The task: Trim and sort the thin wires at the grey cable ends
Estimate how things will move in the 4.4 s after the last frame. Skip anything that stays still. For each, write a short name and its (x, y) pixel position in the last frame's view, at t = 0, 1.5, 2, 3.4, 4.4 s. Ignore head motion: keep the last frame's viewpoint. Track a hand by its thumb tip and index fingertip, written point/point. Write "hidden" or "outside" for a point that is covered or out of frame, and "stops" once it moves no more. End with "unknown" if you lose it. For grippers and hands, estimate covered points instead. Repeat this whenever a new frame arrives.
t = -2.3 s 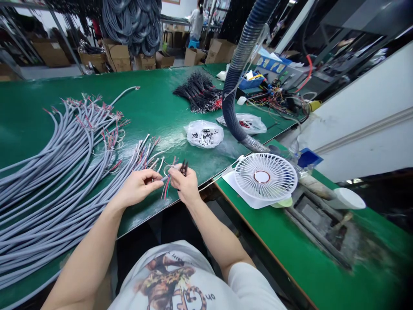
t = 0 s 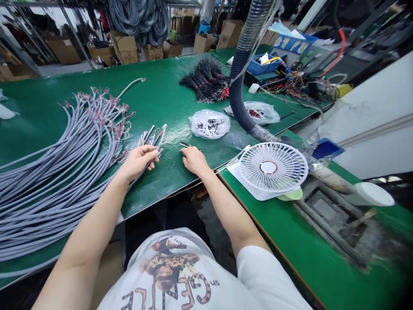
grey cable with thin wire ends: (152, 154) (147, 159) (145, 158) (133, 152) (131, 152)
thin wire offcuts: hidden hidden (167, 156) (147, 192) (179, 169)
left hand: (159, 153)/(157, 153) (152, 151)/(154, 152) (150, 149)/(153, 151) (134, 140)/(137, 142) (133, 140)/(136, 141)
right hand: (185, 157)/(181, 153) (173, 159)/(169, 155) (167, 160)/(166, 161) (154, 185)/(145, 187) (174, 175)/(176, 161)

